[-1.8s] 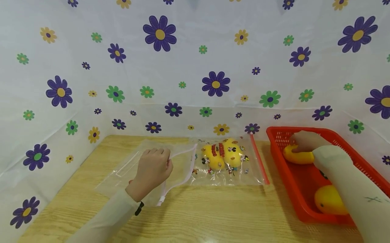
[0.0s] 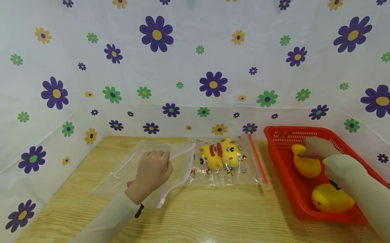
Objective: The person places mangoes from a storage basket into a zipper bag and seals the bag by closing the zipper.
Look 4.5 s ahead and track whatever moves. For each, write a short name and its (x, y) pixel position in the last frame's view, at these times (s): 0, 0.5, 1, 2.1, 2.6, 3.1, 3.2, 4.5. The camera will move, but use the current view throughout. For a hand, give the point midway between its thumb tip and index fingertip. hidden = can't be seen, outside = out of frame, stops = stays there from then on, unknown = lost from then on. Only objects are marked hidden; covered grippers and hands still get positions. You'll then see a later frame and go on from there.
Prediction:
yellow mango: (306, 162) (304, 162) (304, 161) (304, 161) (304, 161) (304, 160) (304, 158) (300, 133)
right hand: (285, 151) (285, 153) (287, 155) (290, 157) (289, 158) (289, 157) (290, 156) (287, 132)

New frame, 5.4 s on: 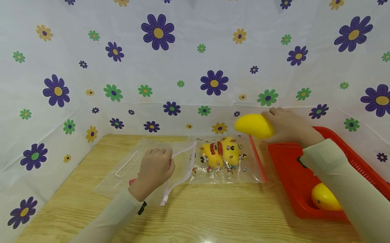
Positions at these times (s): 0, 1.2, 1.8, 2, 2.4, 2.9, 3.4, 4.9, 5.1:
yellow mango: (259, 126) (218, 154) (209, 163) (206, 164) (198, 168) (190, 171) (185, 168) (178, 176) (179, 177)
clear bag with pale pink zipper: (149, 171) (150, 171) (149, 171) (149, 171) (150, 172) (150, 173) (150, 174) (145, 178) (145, 178)
right hand: (252, 128) (215, 153) (206, 160) (204, 162) (197, 165) (190, 167) (187, 167) (180, 171) (183, 171)

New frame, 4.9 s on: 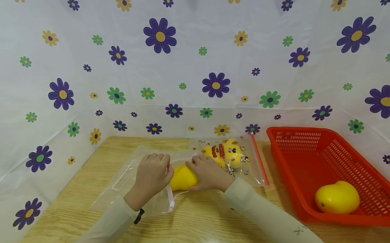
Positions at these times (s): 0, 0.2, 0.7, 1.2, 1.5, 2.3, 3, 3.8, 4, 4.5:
yellow mango: (180, 178) (181, 179) (179, 177) (171, 176) stops
right hand: (182, 173) (185, 173) (183, 173) (173, 172) (172, 172) (189, 157) (208, 139) (245, 148) (257, 150) (274, 157)

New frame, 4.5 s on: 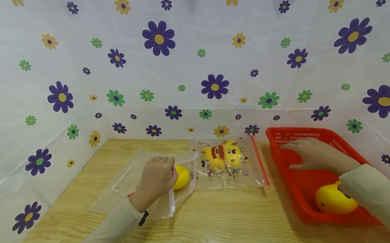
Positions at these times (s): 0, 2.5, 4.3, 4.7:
yellow mango: (336, 198) hidden (326, 191) (316, 183)

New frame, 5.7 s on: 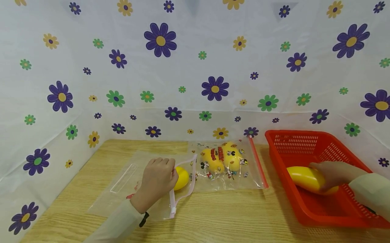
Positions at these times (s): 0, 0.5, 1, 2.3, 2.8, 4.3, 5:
yellow mango: (313, 181) (312, 181) (312, 180) (310, 167) (309, 159) (269, 139) (241, 141)
right hand: (299, 176) (301, 179) (299, 178) (299, 167) (301, 159) (264, 140) (239, 142)

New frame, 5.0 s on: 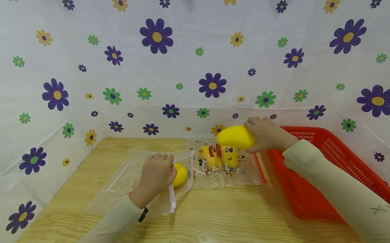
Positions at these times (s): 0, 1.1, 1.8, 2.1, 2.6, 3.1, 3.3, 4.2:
yellow mango: (168, 175) (168, 175) (168, 175) (162, 176) (152, 179) stops
yellow mango: (239, 138) (210, 158) (203, 163) (201, 165) (193, 171) (186, 176) (185, 175) (187, 172)
right hand: (236, 139) (210, 156) (203, 161) (201, 162) (195, 168) (187, 173) (186, 171) (187, 169)

